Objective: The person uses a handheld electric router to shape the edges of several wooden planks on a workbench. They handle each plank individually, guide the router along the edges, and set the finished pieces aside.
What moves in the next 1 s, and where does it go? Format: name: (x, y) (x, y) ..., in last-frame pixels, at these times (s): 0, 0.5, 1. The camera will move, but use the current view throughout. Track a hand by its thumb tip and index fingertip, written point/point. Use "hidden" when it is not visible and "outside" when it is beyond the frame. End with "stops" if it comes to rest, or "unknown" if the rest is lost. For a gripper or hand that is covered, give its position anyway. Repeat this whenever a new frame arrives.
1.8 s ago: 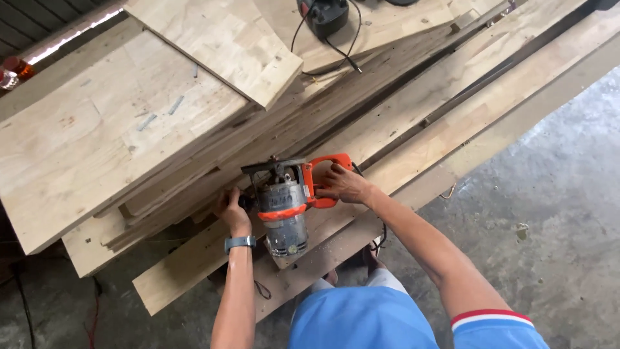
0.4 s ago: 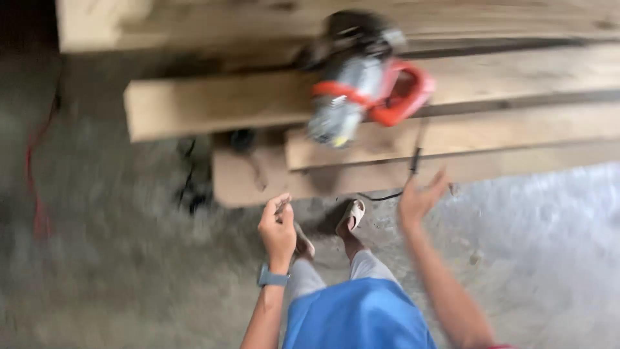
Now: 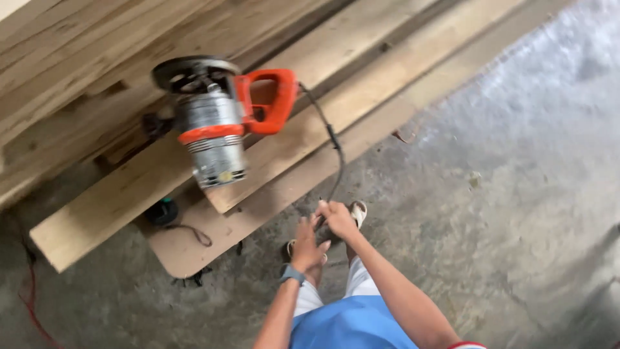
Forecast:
black router power cord: (339, 160) (384, 246) (384, 287)
left hand: (330, 242)/(313, 216) (297, 256)/(309, 253) (233, 248)/(240, 250)
right hand: (320, 202)/(317, 214) (367, 205)/(368, 203) (514, 214)/(509, 207)

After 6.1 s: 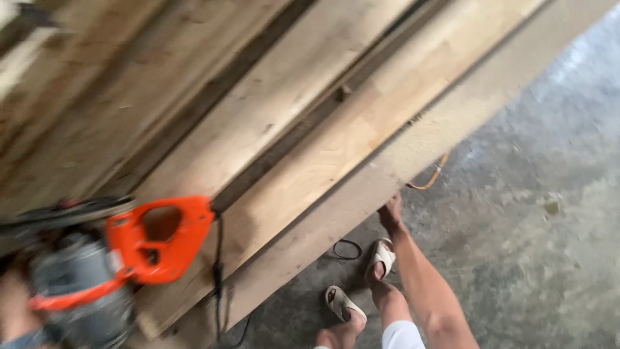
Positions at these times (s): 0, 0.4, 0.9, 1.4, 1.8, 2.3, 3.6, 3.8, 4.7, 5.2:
silver electric router with orange handle: (92, 281) (144, 259) (116, 275) (129, 318) (139, 338) outside (162, 283) (140, 294) (101, 330) (102, 332)
left hand: (24, 243)/(24, 240) (61, 246)/(63, 241) (64, 236)/(82, 232) (81, 249)/(100, 264) (62, 268)/(94, 274) outside (60, 245)/(99, 227) (22, 314)/(31, 296) outside (47, 312)/(17, 289)
right hand: (390, 209)/(396, 215) (274, 307)/(244, 300) (163, 278)/(157, 282) outside outside outside outside outside outside outside

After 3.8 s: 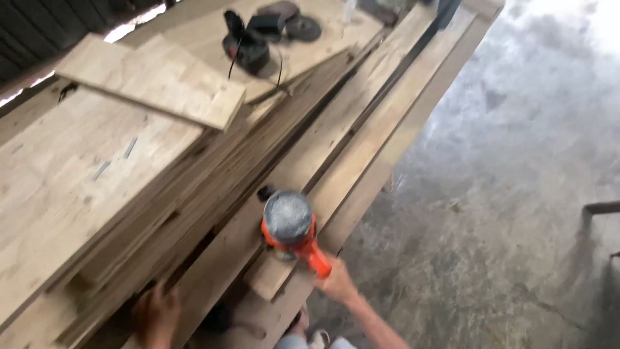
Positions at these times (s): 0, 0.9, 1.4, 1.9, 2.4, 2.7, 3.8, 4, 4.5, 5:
silver electric router with orange handle: (290, 227) (292, 230) (292, 232) (286, 242) (266, 261) (271, 257) (254, 259) (250, 259) (247, 257) (254, 254)
teal and black tape measure: (217, 318) (231, 342) (185, 276) (185, 265) (182, 261) (175, 265) (171, 265) stops
left hand: (174, 284)/(165, 280) (246, 339)/(235, 322) (195, 279)/(186, 253) (196, 265)/(183, 251) (199, 257)/(182, 251) (196, 258)/(179, 252) stops
right hand: (312, 274)/(314, 267) (307, 283)/(304, 267) (304, 287)/(300, 269) (285, 294)/(283, 274) (253, 328)/(255, 298) (264, 323)/(266, 301) (243, 321)/(248, 300) (239, 322)/(243, 305) (239, 320)/(242, 301) (246, 315)/(251, 295)

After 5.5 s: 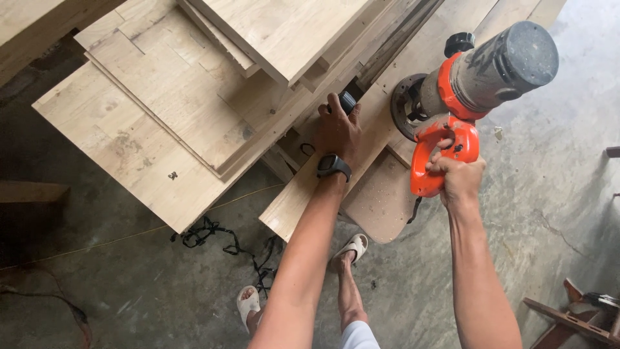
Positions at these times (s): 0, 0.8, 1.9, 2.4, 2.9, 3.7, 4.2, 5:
silver electric router with orange handle: (465, 91) (467, 89) (469, 84) (485, 90) (535, 56) (568, 49) (586, 32) (566, 34)
teal and black tape measure: (346, 102) (346, 103) (344, 101) (346, 99) (344, 101) (358, 144) (372, 149) (371, 150)
left hand: (359, 106)/(334, 98) (358, 107)/(334, 98) (359, 106)/(335, 97) (363, 104)/(335, 95) (359, 103)/(335, 96) (365, 133)/(353, 139) (390, 139)/(364, 132) (406, 54)/(387, 60)
right hand: (432, 168)/(440, 147) (431, 165)/(440, 146) (439, 164)/(445, 141) (469, 170)/(470, 154) (571, 112)/(540, 83) (575, 56)/(564, 53) (581, 43)/(587, 42) (595, 72)/(561, 59)

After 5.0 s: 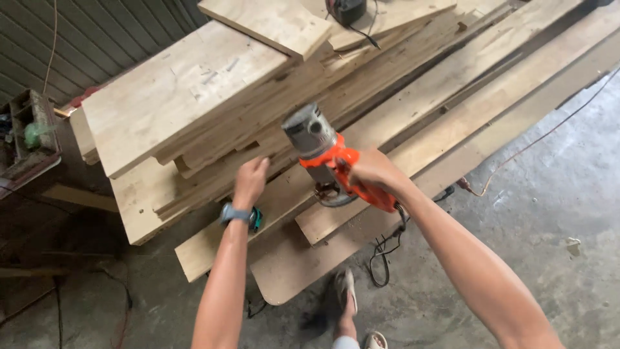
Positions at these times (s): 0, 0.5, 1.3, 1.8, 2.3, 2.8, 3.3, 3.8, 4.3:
silver electric router with orange handle: (326, 160) (331, 168) (247, 78) (152, 30) (154, 37) (152, 51) (148, 30) (149, 34) (151, 44)
left hand: (265, 160)/(267, 162) (308, 145)/(314, 152) (157, 48)/(172, 57) (52, 21)/(64, 18) (64, 48)/(77, 55) (64, 39)/(67, 43) (64, 50)/(54, 32) (84, 63)/(96, 72) (206, 54)/(124, 60)
right hand: (345, 189)/(348, 176) (381, 189)/(361, 182) (336, 49)/(314, 56) outside/(203, 0) (212, 16)/(198, 14) outside outside outside outside

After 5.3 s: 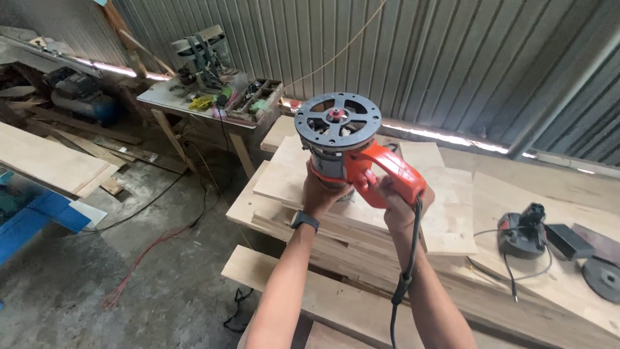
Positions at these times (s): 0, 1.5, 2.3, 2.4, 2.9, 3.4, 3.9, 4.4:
left hand: (358, 180)/(320, 148) (303, 149)/(313, 154) (303, 122)/(319, 118) (301, 124)/(319, 119) (341, 185)/(325, 139) (351, 188)/(316, 147) (299, 163)/(291, 152) (317, 117)/(319, 115)
right hand: (376, 182)/(384, 183) (374, 192)/(382, 186) (373, 192)/(383, 189) (372, 192)/(381, 188) (377, 190)/(387, 186) (375, 187)/(385, 182) (378, 188)/(388, 183) (395, 232)/(433, 190)

